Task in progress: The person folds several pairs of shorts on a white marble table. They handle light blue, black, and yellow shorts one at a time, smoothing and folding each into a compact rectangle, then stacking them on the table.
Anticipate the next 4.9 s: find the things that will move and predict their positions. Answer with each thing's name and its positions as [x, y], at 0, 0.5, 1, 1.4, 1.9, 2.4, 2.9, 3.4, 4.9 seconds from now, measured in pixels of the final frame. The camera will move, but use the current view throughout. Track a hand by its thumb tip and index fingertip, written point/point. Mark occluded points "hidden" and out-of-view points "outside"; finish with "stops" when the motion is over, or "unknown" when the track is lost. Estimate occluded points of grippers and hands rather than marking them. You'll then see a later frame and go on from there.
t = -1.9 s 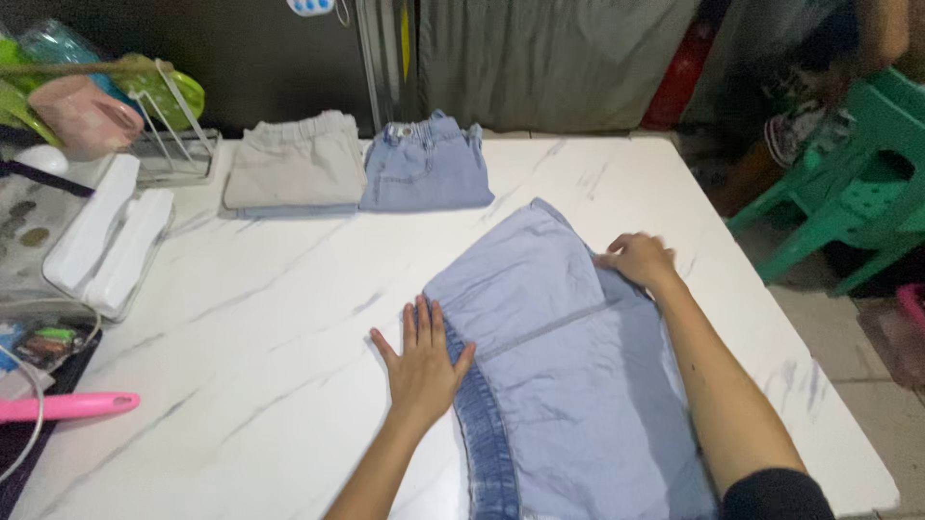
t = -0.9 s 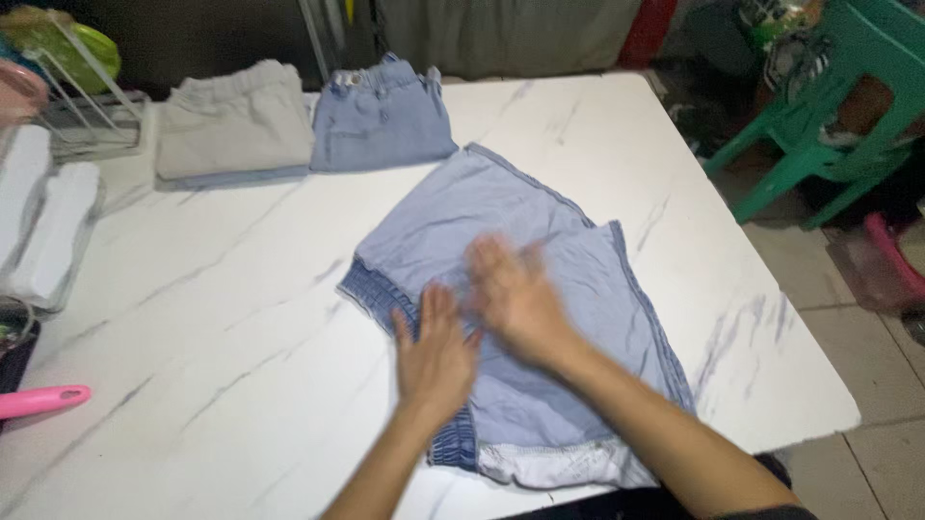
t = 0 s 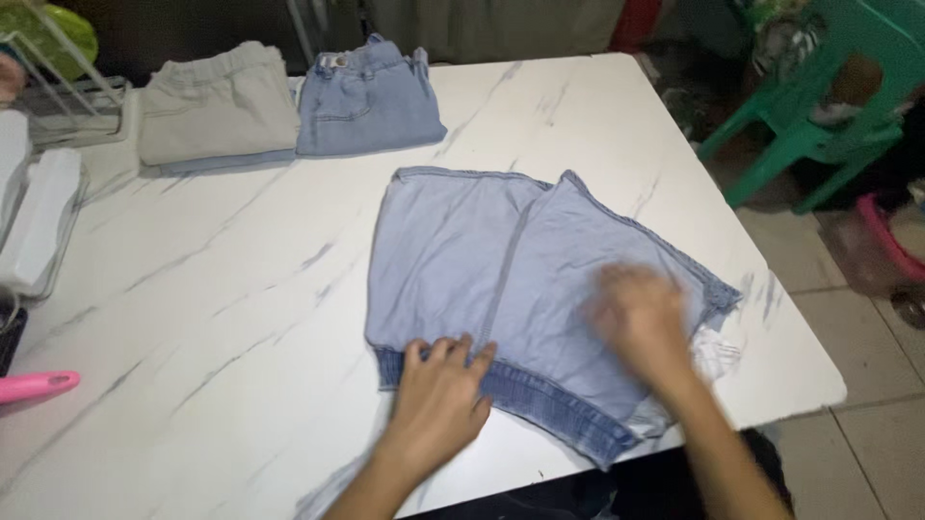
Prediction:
light blue denim shorts with elastic waistband: [535, 303] [552, 296] [531, 351] [517, 373] [502, 411] [548, 15] [608, 193] [581, 150] [468, 265]
left hand: [487, 396]/[486, 340] [432, 318]/[436, 280] [505, 365]/[536, 362] [438, 335]/[473, 329] [413, 281]/[405, 265] [367, 259]/[358, 243] [362, 143]/[365, 124] [356, 144]/[367, 129] [326, 214]/[354, 205]
right hand: [588, 319]/[597, 297] [571, 347]/[559, 318] [584, 317]/[621, 268] [564, 330]/[538, 335] [531, 321]/[509, 301] [635, 228]/[634, 212] [812, 20]/[801, 35] [722, 158]/[729, 142] [540, 141]/[521, 165]

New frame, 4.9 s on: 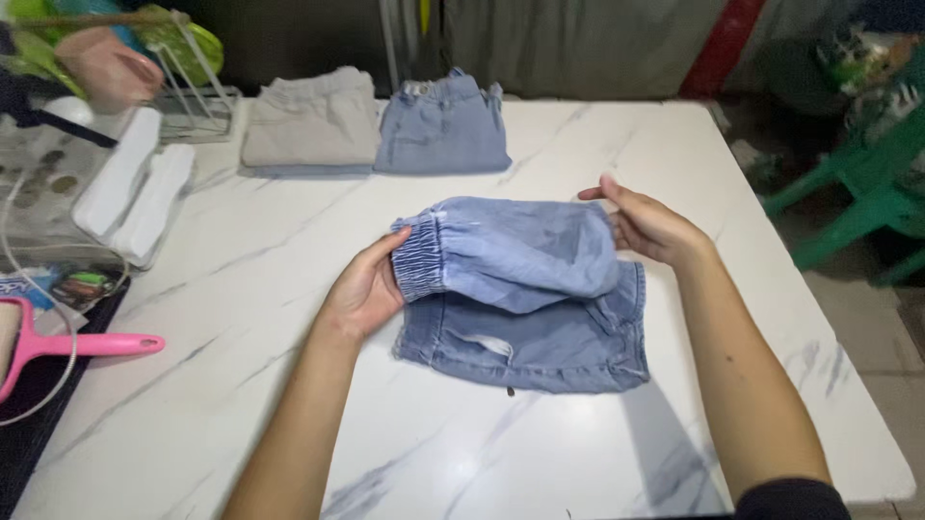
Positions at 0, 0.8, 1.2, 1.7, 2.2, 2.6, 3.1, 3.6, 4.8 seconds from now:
light blue denim shorts with elastic waistband: [520, 296] [508, 303] [491, 310] [503, 336] [514, 343] [513, 354] [505, 358] [532, 349] [520, 338]
left hand: [402, 231]/[426, 227] [378, 428]/[383, 393] [399, 403]/[377, 413] [415, 418]/[378, 393] [480, 351]/[455, 294] [479, 368]/[447, 316] [611, 286]/[601, 268] [619, 258]/[600, 230] [497, 398]/[472, 346]
right hand: [604, 190]/[582, 210] [680, 437]/[657, 341] [647, 412]/[693, 374] [634, 478]/[660, 428] [478, 377]/[478, 316] [624, 326]/[642, 298] [622, 323]/[635, 320] [673, 334]/[674, 316] [603, 422]/[622, 365]

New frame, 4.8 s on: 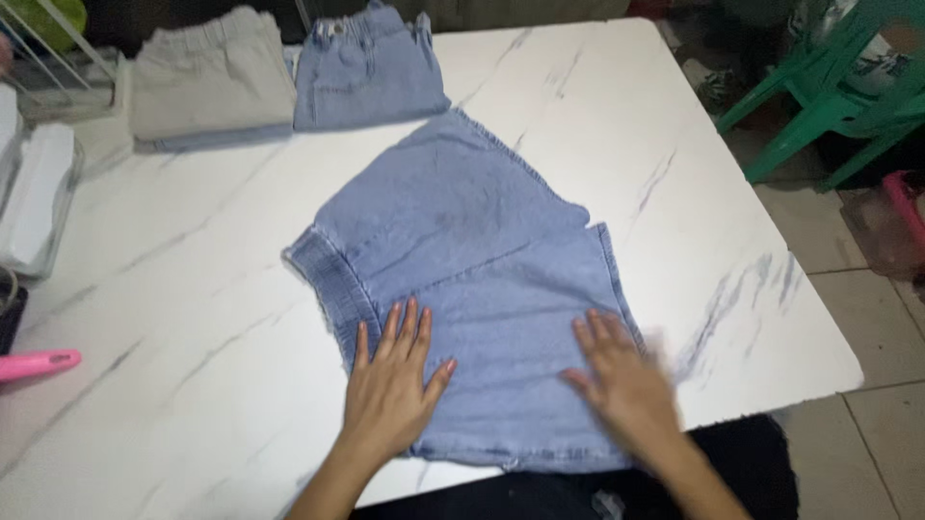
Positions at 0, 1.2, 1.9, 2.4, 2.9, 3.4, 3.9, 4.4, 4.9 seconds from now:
light blue denim shorts with elastic waistband: [470, 296] [508, 358] [496, 327] [487, 324] [488, 304] [459, 292] [451, 296] [453, 310] [449, 320]
left hand: [451, 362]/[420, 311] [378, 327]/[369, 310] [353, 282]/[343, 273] [395, 281]/[377, 236] [416, 286]/[396, 246] [547, 322]/[529, 263] [575, 384]/[564, 316] [553, 365]/[532, 341] [529, 346]/[517, 346]
right hand: [561, 369]/[576, 309] [542, 253]/[545, 231] [562, 229]/[569, 211] [520, 239]/[514, 189] [556, 253]/[559, 215] [595, 371]/[608, 364] [589, 408]/[568, 375] [584, 353]/[608, 283] [554, 380]/[564, 322]

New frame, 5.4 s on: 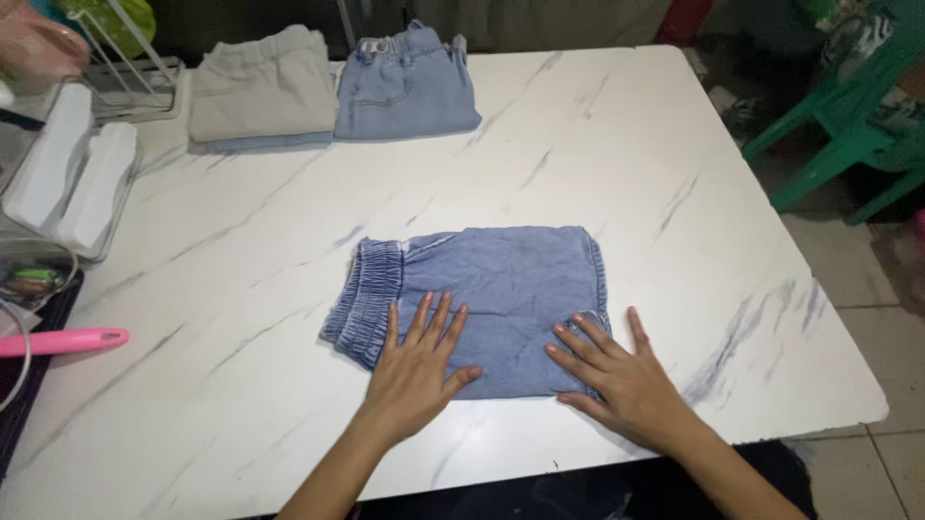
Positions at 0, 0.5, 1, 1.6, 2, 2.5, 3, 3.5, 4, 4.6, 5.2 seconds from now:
light blue denim shorts with elastic waistband: [474, 311] [470, 317] [463, 365] [433, 315] [418, 318] [419, 303] [417, 301] [484, 302] [467, 358] [454, 348] [442, 202]
left hand: [478, 370]/[457, 307] [494, 441]/[519, 382] [399, 424]/[385, 386] [360, 283]/[353, 296] [361, 282]/[354, 297] [403, 283]/[355, 227] [430, 298]/[370, 246] [446, 278]/[426, 238] [313, 258]/[290, 233] [407, 328]/[349, 281] [392, 235]/[352, 204]
right hand: [557, 405]/[545, 349] [517, 450]/[519, 418] [544, 394]/[519, 374] [523, 283]/[519, 303] [462, 295]/[455, 260] [398, 314]/[383, 288] [493, 259]/[497, 228] [515, 304]/[549, 232] [363, 452]/[328, 389] [484, 297]/[505, 246] [499, 198]/[512, 191]

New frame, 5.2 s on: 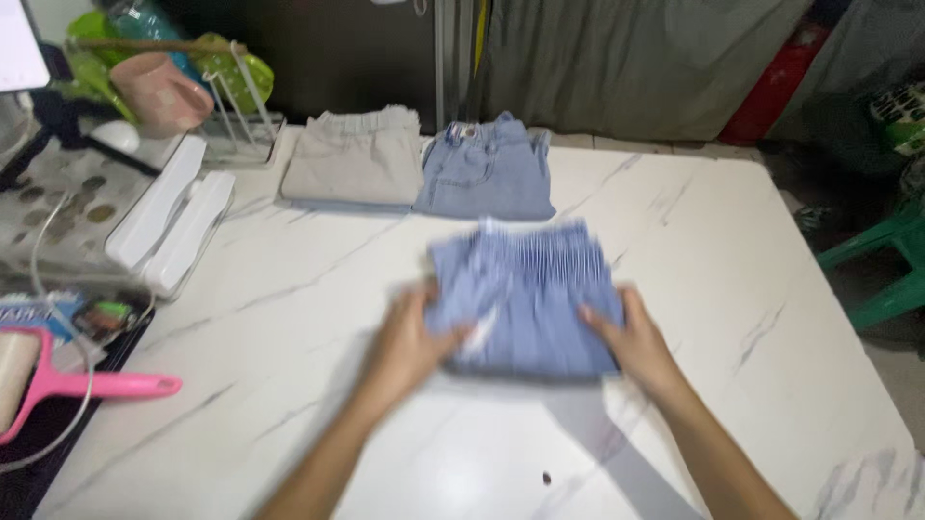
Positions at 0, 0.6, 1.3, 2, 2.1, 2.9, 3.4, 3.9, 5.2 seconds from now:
light blue denim shorts with elastic waistband: [523, 303] [503, 148] [498, 172] stops
black denim shorts: hidden hidden hidden outside outside outside outside outside [525, 472]
left hand: [468, 332]/[430, 290] [446, 167]/[447, 156] [569, 324]/[533, 280] outside/[749, 488] outside/[770, 519] outside [712, 491]/[725, 489] [644, 449]/[650, 452] [460, 301]/[434, 305]
right hand: [584, 309]/[596, 300] [548, 180]/[560, 162] [576, 325]/[592, 283] outside outside outside outside outside outside/[594, 443]

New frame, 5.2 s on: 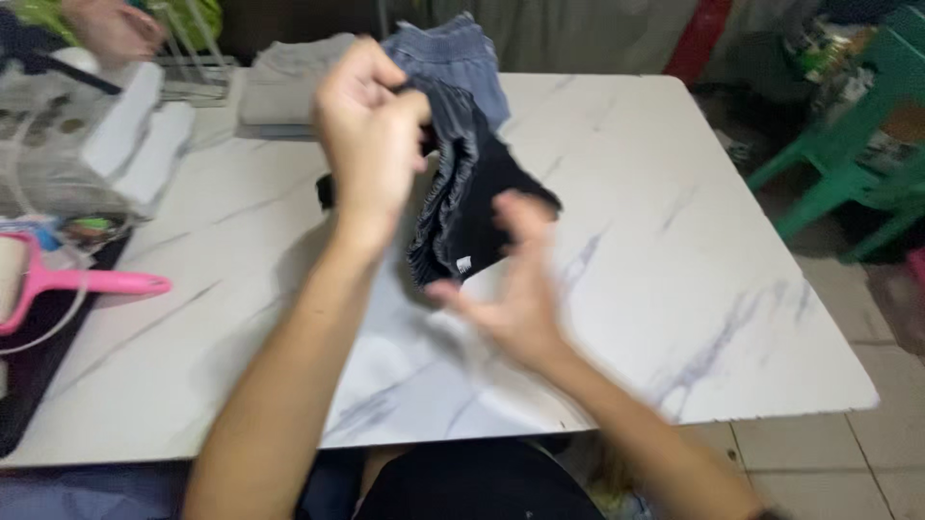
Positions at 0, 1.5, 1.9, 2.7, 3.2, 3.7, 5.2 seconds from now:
black denim shorts: [462, 188] [520, 304] [519, 312] [504, 339] [531, 339] [577, 48] [522, 319]
left hand: [412, 89]/[394, 82] [447, 329]/[424, 288] [450, 338]/[430, 293] [427, 254]/[402, 229] [422, 252]/[407, 251] [392, 115]/[412, 74] [427, 297]/[432, 274]
right hand: [439, 290]/[511, 189] [619, 282]/[647, 270] [550, 292]/[552, 278] [566, 195]/[584, 175] [558, 208]/[559, 196] [757, 65]/[760, 49] [599, 194]/[609, 210]

